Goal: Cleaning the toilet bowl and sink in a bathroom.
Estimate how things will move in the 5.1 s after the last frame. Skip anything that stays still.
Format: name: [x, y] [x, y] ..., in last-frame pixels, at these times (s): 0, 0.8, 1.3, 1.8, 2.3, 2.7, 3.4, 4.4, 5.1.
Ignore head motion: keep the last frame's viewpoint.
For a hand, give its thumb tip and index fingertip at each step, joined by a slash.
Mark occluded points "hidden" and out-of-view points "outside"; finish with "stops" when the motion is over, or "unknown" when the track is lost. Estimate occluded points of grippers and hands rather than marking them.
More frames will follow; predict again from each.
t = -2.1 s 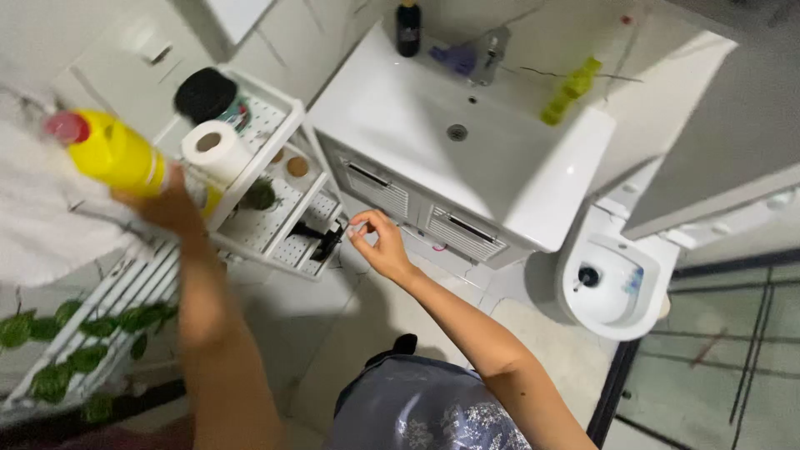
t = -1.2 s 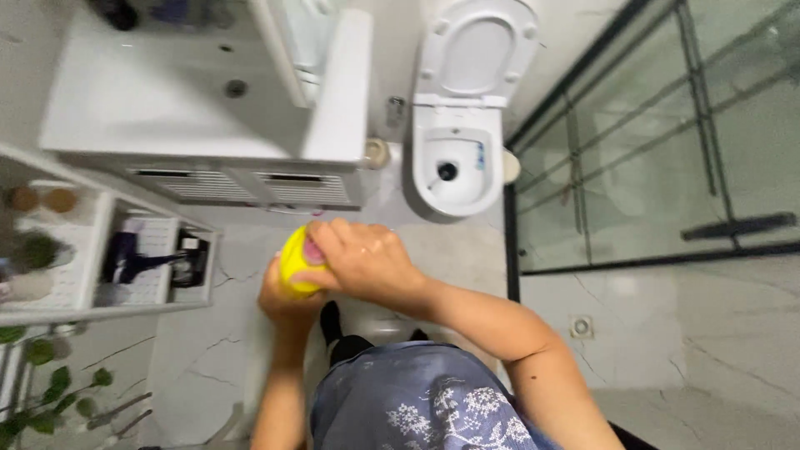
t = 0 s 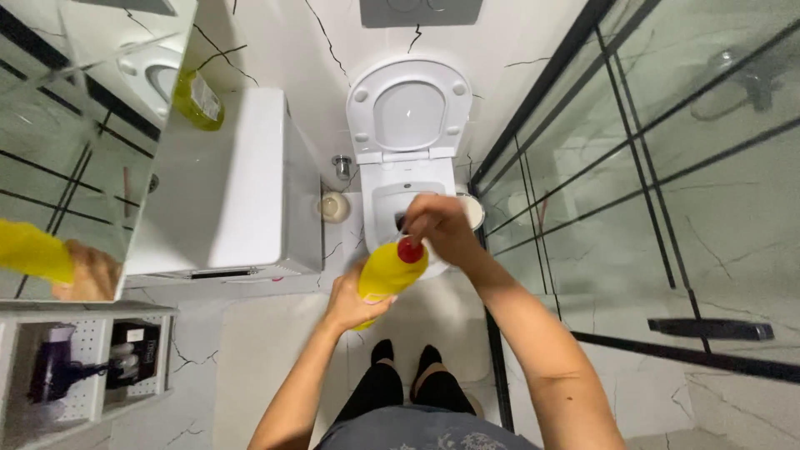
yellow cleaner bottle with red nozzle: [384, 278] [358, 231] [360, 232] [345, 259] [354, 249] [363, 277] [391, 269] [387, 302] [377, 309]
small clear bottle cap: [414, 235] hidden hidden hidden hidden hidden hidden hidden [417, 263]
black toilet brush with metal handle: [401, 222] [403, 227] [405, 239] [431, 235] [441, 235] [437, 237] [441, 221] [445, 201] [425, 204]
left hand: [393, 296]/[377, 252] [362, 239]/[351, 214] [365, 240]/[360, 214] [370, 250]/[371, 241] [374, 239]/[372, 226] [382, 271]/[381, 261] [398, 276]/[385, 247] [391, 312]/[399, 279] [377, 315]/[387, 288]
right hand: [416, 218]/[417, 229] [380, 253]/[386, 245] [380, 255]/[386, 258] [440, 254]/[439, 252] [451, 254]/[451, 249] [450, 255]/[447, 249] [450, 240]/[445, 245] [443, 232]/[437, 220] [420, 242]/[418, 228]

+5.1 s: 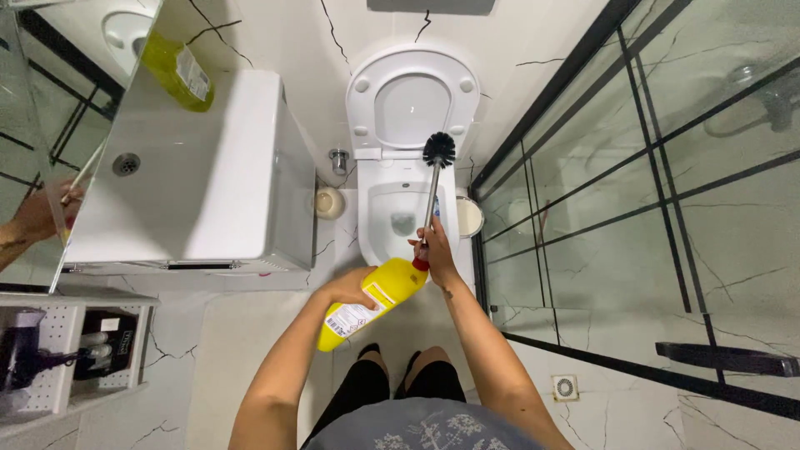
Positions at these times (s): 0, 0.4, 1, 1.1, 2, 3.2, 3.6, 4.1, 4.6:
yellow cleaner bottle with red nozzle: [371, 302] [367, 296] [366, 281] [361, 278] [200, 134] [267, 154] stops
small clear bottle cap: [421, 252] [409, 253] [393, 252] [383, 247] [152, 77] hidden hidden hidden hidden
black toilet brush with metal handle: [432, 188] [432, 187] [417, 180] [421, 183] [424, 222] [402, 230] [400, 226] [409, 234] [397, 240]
left hand: [373, 309]/[385, 279] [372, 303]/[372, 268] [373, 295]/[362, 260] [368, 290]/[354, 256] [231, 137]/[178, 120] [399, 247]/[400, 248] [394, 236]/[392, 238] [397, 252]/[399, 248] [393, 251]/[393, 253]
right hand: [426, 228]/[423, 214] [413, 228]/[415, 213] [412, 225]/[408, 210] [419, 226]/[414, 211] [429, 249]/[423, 240] [420, 261]/[412, 262] [431, 258]/[427, 256] stops

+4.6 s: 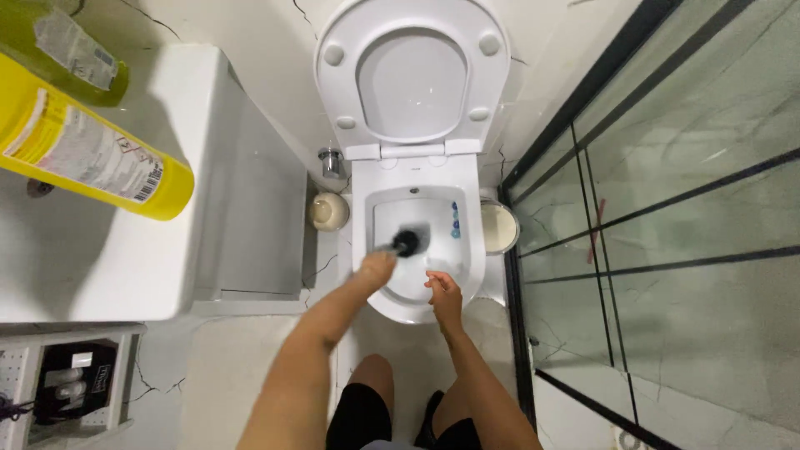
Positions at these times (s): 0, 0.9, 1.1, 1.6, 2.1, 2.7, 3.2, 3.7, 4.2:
black toilet brush with metal handle: [396, 249] [377, 228] [386, 224] [386, 225] [371, 247] [421, 240] [403, 244] [423, 276] [388, 249]
left hand: [392, 262]/[391, 264] [369, 244]/[375, 243] [389, 235]/[389, 235] [380, 232]/[392, 231] [368, 268]/[369, 258] [410, 263]/[414, 258] [402, 260]/[402, 260] [401, 292]/[406, 287] [382, 260]/[382, 261]

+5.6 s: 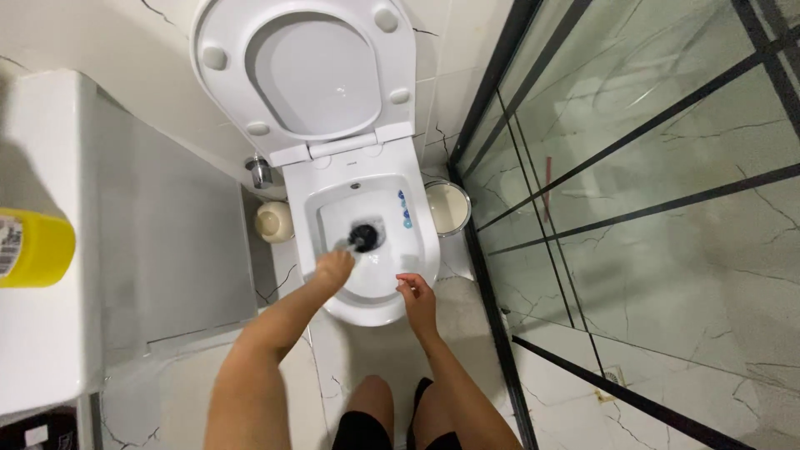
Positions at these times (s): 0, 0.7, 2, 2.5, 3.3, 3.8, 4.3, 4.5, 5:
black toilet brush with metal handle: [354, 245] [387, 282] [350, 214] [371, 266] [382, 277] [338, 213] [326, 263] [369, 292] [359, 302]
left hand: [345, 266]/[345, 262] [364, 306]/[372, 292] [339, 228]/[338, 228] [351, 284]/[357, 278] [361, 301]/[372, 292] [326, 227]/[325, 225] [313, 277]/[314, 274] [344, 308]/[362, 294] [336, 315]/[344, 306]

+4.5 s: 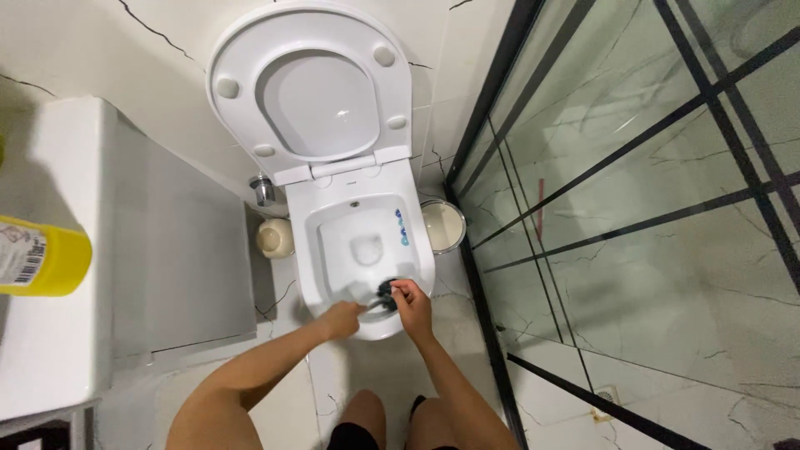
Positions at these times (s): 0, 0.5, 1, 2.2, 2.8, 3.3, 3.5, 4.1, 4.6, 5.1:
yellow cleaner bottle with red nozzle: [29, 256] [29, 256] [29, 256] [29, 256] [29, 256] [3, 220] [42, 261] outside outside outside
black toilet brush with metal handle: [375, 302] [366, 311] [357, 226] [375, 270] [367, 262] stops
left hand: [350, 316]/[368, 304] [341, 323]/[350, 314] [341, 241]/[340, 238] [360, 310]/[359, 295] [100, 313]/[26, 327] outside outside outside outside outside
right hand: [394, 289]/[391, 284] [392, 291]/[390, 286] [393, 295]/[391, 288] [384, 304]/[382, 299] [283, 301]/[281, 291] [60, 370]/[67, 358] outside outside outside outside

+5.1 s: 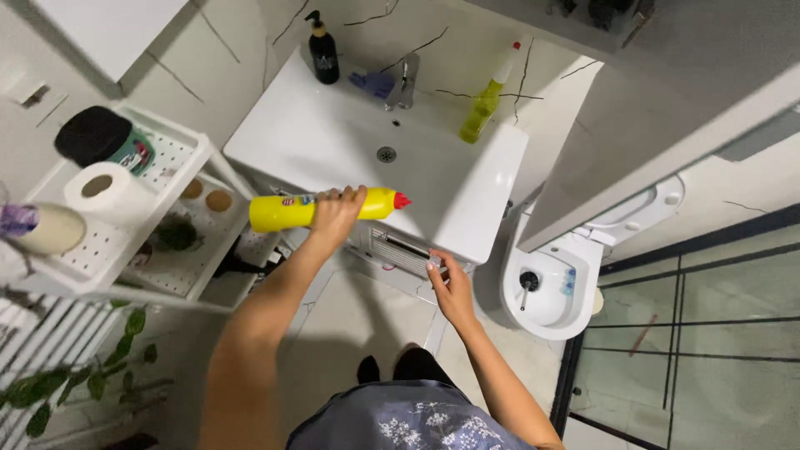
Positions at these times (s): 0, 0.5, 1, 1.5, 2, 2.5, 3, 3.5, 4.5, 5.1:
yellow cleaner bottle with red nozzle: [328, 207] [319, 175] [267, 140] [318, 145] [339, 156] [297, 182] [62, 217] outside [22, 312] hidden
small clear bottle cap: [435, 261] [419, 217] [403, 172] [418, 137] [365, 100] [314, 124] [19, 175] outside hidden hidden
left hand: [350, 205]/[359, 187] [344, 168]/[346, 151] [294, 118]/[295, 105] [324, 141]/[328, 111] [335, 162]/[329, 124] [293, 188]/[282, 150] [72, 232]/outside outside [269, 197]/[268, 183] [366, 151]/[375, 133]
right hand: [429, 267]/[432, 252] [417, 221]/[423, 210] [402, 177]/[409, 171] [417, 151]/[428, 135] [370, 109]/[367, 88] [312, 141]/[313, 116] [122, 188]/[117, 112] [197, 195]/[194, 192] [398, 129]/[385, 146] [409, 140]/[391, 154]

